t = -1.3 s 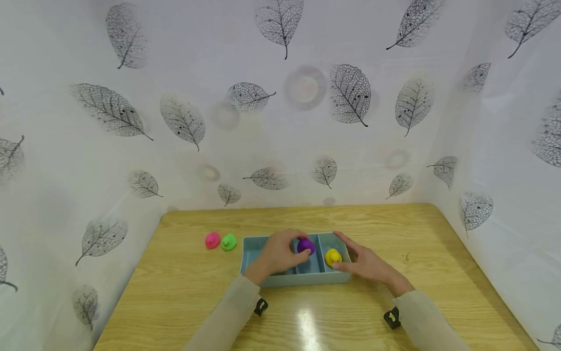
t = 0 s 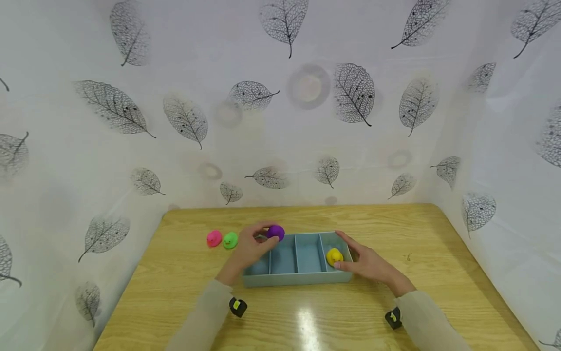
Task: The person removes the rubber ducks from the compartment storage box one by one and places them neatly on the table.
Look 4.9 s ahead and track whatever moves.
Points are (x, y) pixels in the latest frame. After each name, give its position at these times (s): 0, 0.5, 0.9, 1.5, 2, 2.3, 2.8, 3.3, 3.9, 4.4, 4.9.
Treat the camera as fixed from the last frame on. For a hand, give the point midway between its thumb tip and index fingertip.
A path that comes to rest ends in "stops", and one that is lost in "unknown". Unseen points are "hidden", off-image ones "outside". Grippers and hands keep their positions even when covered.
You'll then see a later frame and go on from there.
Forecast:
purple rubber duck: (276, 233) (257, 232) (242, 231) (226, 233) (205, 231) (199, 232) (197, 233) stops
left hand: (278, 233) (257, 231) (242, 230) (225, 232) (204, 229) (197, 231) (195, 233) stops

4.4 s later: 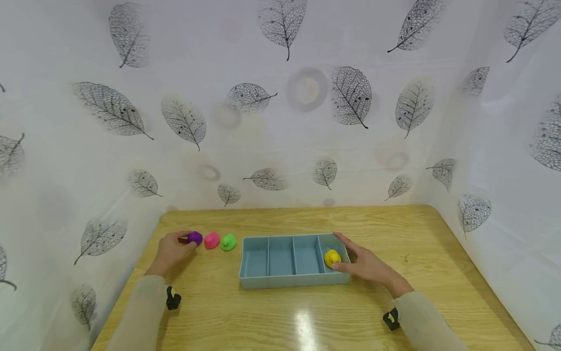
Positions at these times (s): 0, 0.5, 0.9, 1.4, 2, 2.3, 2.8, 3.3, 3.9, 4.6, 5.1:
left hand: (193, 239) (192, 239) (192, 239) (188, 230) (199, 219) (217, 218) (259, 226) (297, 240) (317, 244) (330, 248) (335, 253)

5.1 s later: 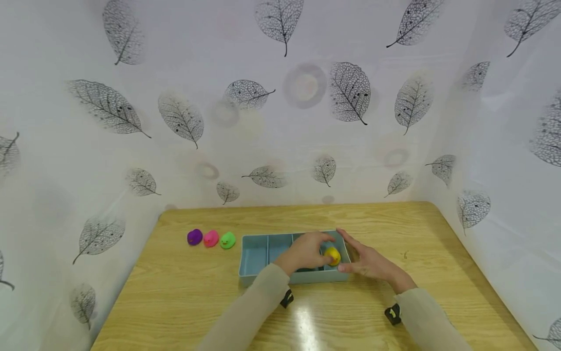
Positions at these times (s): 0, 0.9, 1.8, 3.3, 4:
yellow rubber duck: (332, 256) (333, 255) (334, 253) (327, 246) (311, 231)
left hand: (335, 250) (337, 253) (338, 256) (332, 246) (316, 231)

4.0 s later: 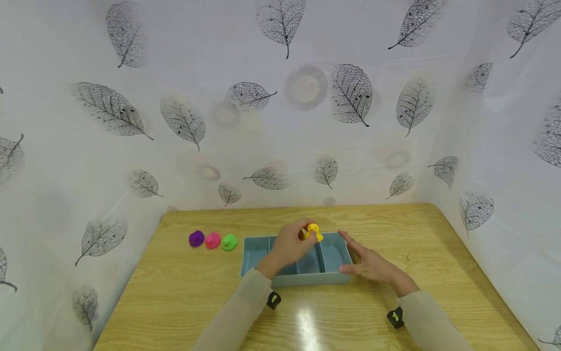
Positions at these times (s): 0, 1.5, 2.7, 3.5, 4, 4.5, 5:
yellow rubber duck: (313, 233) (247, 219) (211, 220) (191, 222) (182, 225) (180, 231) (179, 236)
left hand: (317, 232) (249, 218) (209, 220) (188, 220) (179, 223) (177, 228) (177, 233)

